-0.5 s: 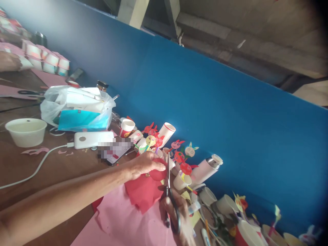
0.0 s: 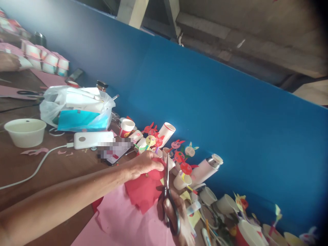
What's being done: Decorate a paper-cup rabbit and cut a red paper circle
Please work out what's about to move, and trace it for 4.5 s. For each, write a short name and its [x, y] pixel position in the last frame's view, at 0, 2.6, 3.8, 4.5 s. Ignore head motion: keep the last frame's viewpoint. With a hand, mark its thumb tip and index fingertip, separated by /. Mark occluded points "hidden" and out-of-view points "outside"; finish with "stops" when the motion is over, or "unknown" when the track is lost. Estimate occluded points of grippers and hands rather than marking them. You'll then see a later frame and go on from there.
black-handled scissors: [167, 190] [171, 194] hidden [189, 186]
red paper sheet: [143, 190] [142, 192] [148, 193] [155, 204]
left hand: [165, 168]/[165, 168] [164, 174]/[168, 173] [166, 177]/[167, 177] [171, 199]/[172, 202]
right hand: [164, 200]/[157, 191] [166, 215]/[165, 200] unknown

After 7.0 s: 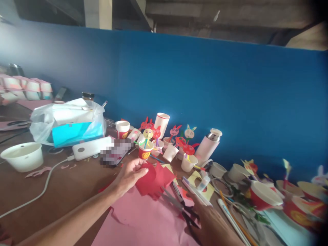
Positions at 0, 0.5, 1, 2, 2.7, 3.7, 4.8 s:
black-handled scissors: [182, 207] [189, 213] [186, 193] [164, 205] [165, 204] [164, 206] [165, 207]
red paper circle: [146, 172] [146, 179] [152, 179] [153, 192] [150, 192] stops
left hand: [150, 169]/[147, 168] [153, 175]/[149, 177] [154, 177]/[149, 177] [156, 194]/[160, 194] [155, 189]/[157, 192] stops
right hand: [191, 228]/[185, 198] [204, 229]/[191, 216] [195, 212]/[184, 193] [167, 225]/[161, 205] [170, 223]/[161, 209] [169, 225]/[162, 211] [169, 226]/[161, 213]

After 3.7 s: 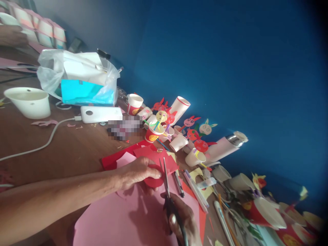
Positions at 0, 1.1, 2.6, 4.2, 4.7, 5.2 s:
black-handled scissors: [169, 195] [168, 197] [190, 203] [195, 203] stops
red paper circle: [154, 177] [154, 177] [156, 169] [156, 207] [160, 206] [159, 201]
left hand: [161, 176]/[161, 181] [162, 175]/[161, 180] [159, 164]/[158, 165] [158, 194]/[156, 203] unknown
right hand: [170, 216]/[162, 196] [170, 216]/[160, 197] [200, 222]/[190, 201] [155, 223]/[157, 216] [158, 215]/[164, 213] [161, 205]/[162, 211]

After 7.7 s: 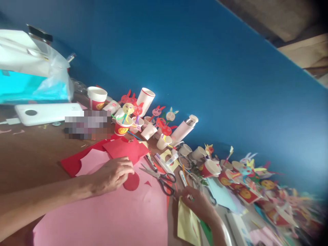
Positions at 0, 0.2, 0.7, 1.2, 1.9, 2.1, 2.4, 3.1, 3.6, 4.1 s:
yellow paper square: [189, 223] [189, 206] [142, 178] [135, 181] [127, 181] [125, 180] [126, 181] [123, 157] [128, 172] [114, 181]
left hand: [128, 172]/[134, 177] [131, 171]/[136, 173] [137, 170]/[140, 162] [137, 165]/[128, 171] [134, 166]/[124, 170] [127, 166]/[117, 171] [120, 159]/[117, 165] [121, 149]/[126, 148] [124, 166]/[129, 165] [115, 166]/[98, 163]
right hand: [187, 196]/[185, 199] [190, 185]/[188, 186] [152, 157]/[151, 159] [149, 157]/[147, 165] [143, 157]/[146, 169] [142, 158]/[148, 170] [143, 156]/[145, 169] [139, 185]/[136, 186] [141, 181]/[137, 184] [128, 181]/[126, 200]

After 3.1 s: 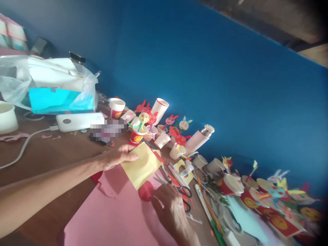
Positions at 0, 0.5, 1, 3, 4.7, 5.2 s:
yellow paper square: [141, 165] [146, 181] [132, 189] [119, 200] stops
left hand: [140, 157]/[143, 157] [143, 175]/[147, 174] [133, 174]/[119, 170] [125, 170]/[122, 177] [129, 173]/[127, 178] unknown
right hand: [154, 195]/[151, 196] [159, 192]/[153, 195] [145, 190]/[143, 211] [162, 184]/[161, 191] [174, 183]/[173, 181] [177, 184]/[176, 185]

